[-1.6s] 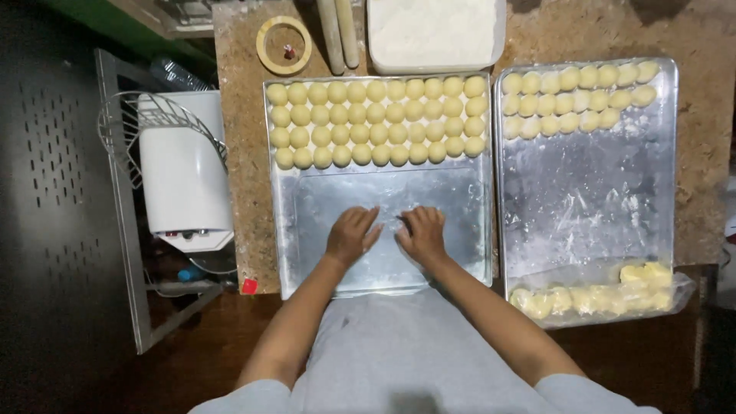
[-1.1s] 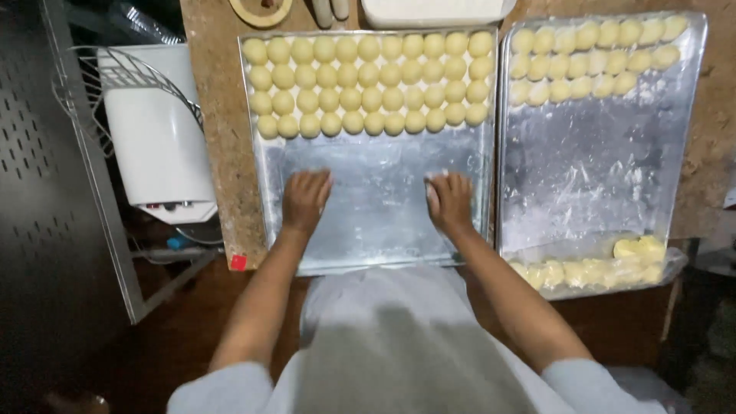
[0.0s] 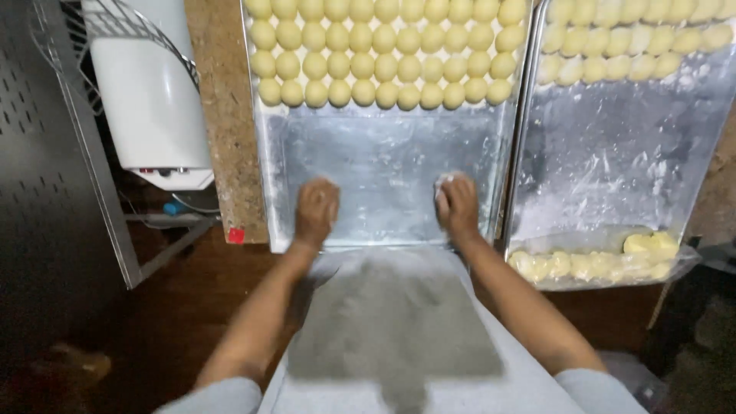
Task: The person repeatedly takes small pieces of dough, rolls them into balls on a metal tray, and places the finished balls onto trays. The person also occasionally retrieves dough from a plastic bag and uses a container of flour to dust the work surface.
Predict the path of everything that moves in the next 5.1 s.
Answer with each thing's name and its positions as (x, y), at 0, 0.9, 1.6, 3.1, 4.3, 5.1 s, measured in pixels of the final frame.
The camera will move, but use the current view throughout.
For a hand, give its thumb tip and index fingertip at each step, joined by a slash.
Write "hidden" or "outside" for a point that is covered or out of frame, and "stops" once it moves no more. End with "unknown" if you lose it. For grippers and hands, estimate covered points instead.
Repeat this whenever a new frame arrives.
yellow dough ball: hidden hidden hidden (427, 166) (405, 207) (395, 229)
left hand: (335, 194)/(336, 190) (337, 167)/(334, 163) (367, 187)/(361, 185) (320, 169)/(308, 141) (407, 232)/(400, 192) (392, 227)/(399, 209)
right hand: (437, 190)/(440, 188) (436, 169)/(443, 170) (426, 180)/(432, 180) (416, 175)/(432, 153) (428, 205)/(402, 193) (406, 247)/(411, 221)

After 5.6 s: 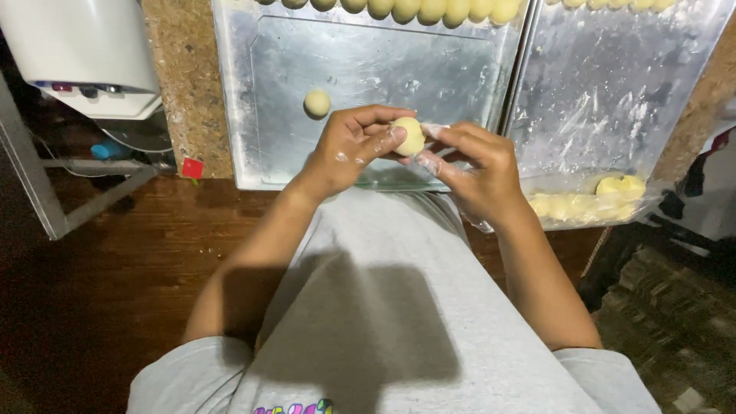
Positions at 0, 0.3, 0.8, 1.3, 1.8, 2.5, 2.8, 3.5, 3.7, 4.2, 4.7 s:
yellow dough ball: (406, 136) (408, 138) (412, 125) (423, 96) outside outside outside outside stops
yellow dough ball: (316, 102) (316, 102) (316, 102) (316, 102) (316, 102) (316, 102) (316, 102) (316, 102) (316, 102) (314, 99) (389, 71)
left hand: (404, 132)/(414, 113) (408, 130)/(417, 120) (425, 141)/(423, 108) (437, 111)/(448, 55) (327, 83)/(293, 57) (308, 86)/(280, 70) (326, 69)/(297, 53) (335, 76)/(313, 58) (290, 94)/(284, 68) (280, 111)/(278, 82) (274, 106)/(276, 79)
right hand: (418, 158)/(425, 135) (424, 147)/(429, 140) (430, 126)/(444, 105) (429, 113)/(441, 87) outside outside outside (685, 15)/outside (724, 14)/outside (330, 118)/(314, 112) (411, 66)/(375, 48)

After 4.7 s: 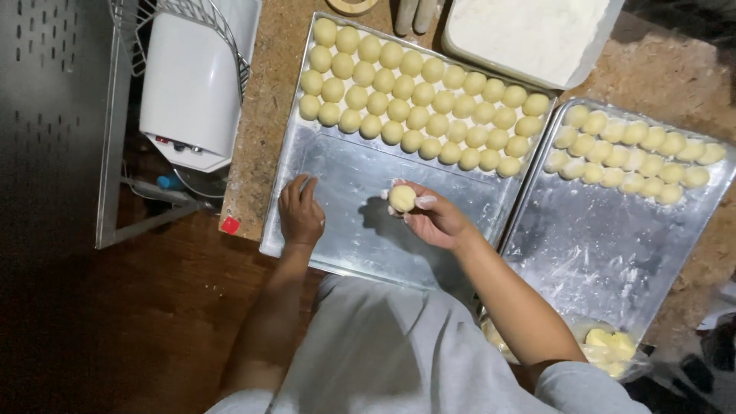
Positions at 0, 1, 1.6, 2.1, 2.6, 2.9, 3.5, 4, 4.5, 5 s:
yellow dough ball: (401, 198) outside (688, 203) (685, 208) stops
yellow dough ball: hidden hidden hidden hidden hidden (615, 342) (451, 239) (370, 209) (362, 205) (341, 212)
yellow dough ball: hidden hidden hidden hidden hidden hidden (672, 385) (618, 343) (456, 242) (443, 243)
left hand: (308, 199)/(315, 181) (308, 206)/(314, 182) (319, 204)/(326, 181) (328, 210)/(336, 190) (330, 221)/(341, 200) (322, 223)/(334, 202) (467, 244)/(463, 217) (386, 250)/(388, 218) (366, 224)/(359, 191) (342, 209)/(347, 199)
right hand: (416, 201)/(392, 182) (557, 7)/outside (678, 204)/(696, 199) (695, 269)/(700, 254) (598, 347)/(612, 329) (610, 353)/(614, 333) (585, 291)/(606, 268) (605, 351)/(619, 341) (426, 271)/(432, 258) (441, 243)/(444, 235)

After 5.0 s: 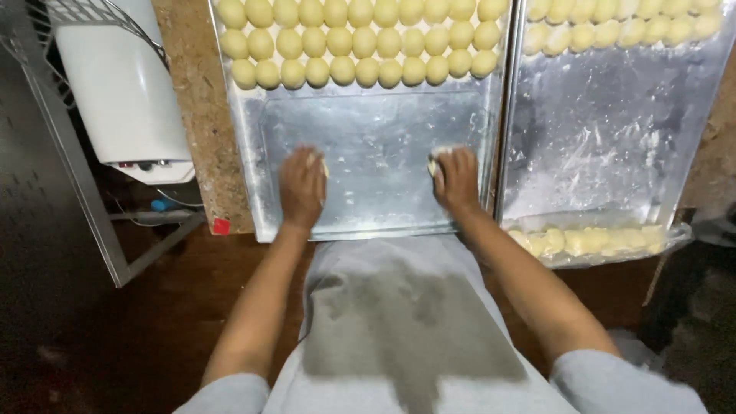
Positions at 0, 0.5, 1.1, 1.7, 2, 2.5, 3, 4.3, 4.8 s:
yellow dough ball: (436, 167) hidden hidden hidden hidden hidden hidden (431, 152) (420, 143)
left hand: (321, 167)/(322, 154) (347, 185)/(345, 167) (312, 151)/(309, 137) (351, 148)/(345, 129) (344, 164)/(340, 148) (311, 136)/(310, 124) (344, 164)/(345, 157) (332, 130)/(327, 131) (351, 142)/(344, 139)
right hand: (436, 168)/(437, 159) (413, 179)/(410, 173) (432, 154)/(434, 149) (380, 162)/(386, 151) (391, 164)/(396, 155) (425, 142)/(428, 132) (395, 162)/(404, 159) (412, 168)/(456, 131) (399, 144)/(416, 127)

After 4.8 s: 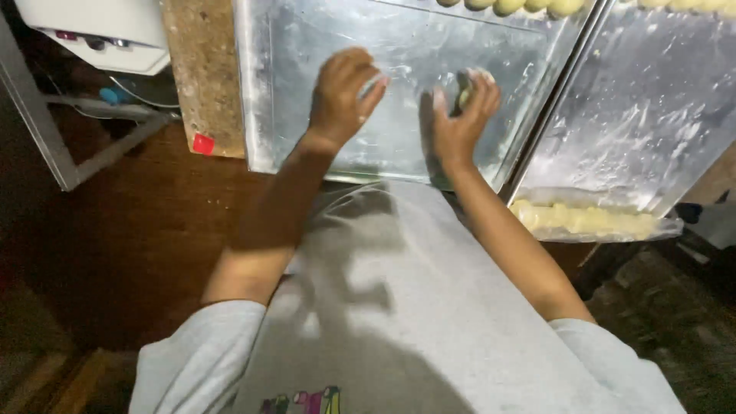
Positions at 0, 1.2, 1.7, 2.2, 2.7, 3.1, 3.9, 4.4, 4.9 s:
yellow dough ball: (466, 94) hidden (455, 106) (486, 110) (486, 139) (460, 181) (448, 175) (441, 184) (450, 168)
left hand: (387, 79)/(378, 73) (317, 80)/(304, 51) (319, 85)/(308, 56) (324, 88)/(310, 57) (486, 190)/(481, 126) (456, 206)/(471, 168) (450, 175)/(461, 145) (444, 170)/(457, 166) (455, 179)/(459, 142)
right hand: (440, 91)/(466, 74) (439, 103)/(447, 119) (441, 113)/(471, 88) (504, 115)/(476, 99) (501, 156)/(503, 119) (468, 200)/(478, 176) (465, 187)/(469, 178) (461, 197)/(462, 193) (462, 181)/(472, 167)

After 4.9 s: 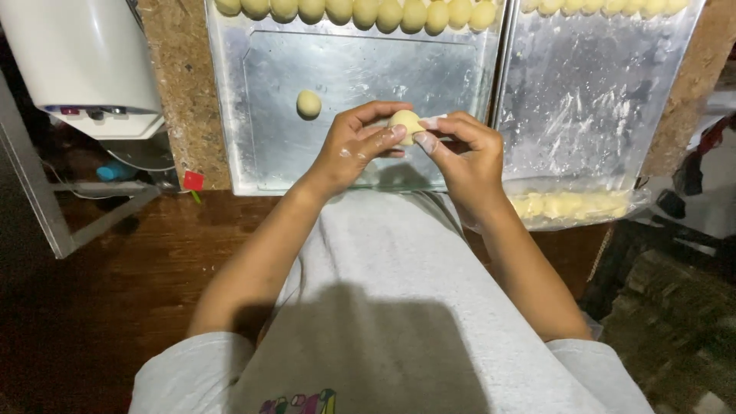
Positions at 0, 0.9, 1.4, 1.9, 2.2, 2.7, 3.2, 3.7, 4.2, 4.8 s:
yellow dough ball: (308, 103) (308, 103) (308, 103) (308, 103) (308, 103) (308, 103) (308, 103) (308, 103) (305, 103) outside
yellow dough ball: (405, 127) (417, 92) (451, 10) outside outside outside outside (535, 18) (540, 10) hidden
left hand: (408, 130)/(409, 105) (431, 103)/(420, 73) (446, 35)/outside (434, 27)/outside (283, 64)/(241, 37) (293, 85)/(260, 60) (301, 70)/(272, 50) (299, 83)/(270, 63) (263, 92)/(260, 72) (263, 74)/(253, 60)
right hand: (418, 136)/(423, 122) (430, 97)/(433, 82) (452, 41)/(467, 28) outside outside outside outside (525, 35)/(550, 15) (309, 120)/(297, 109) outside

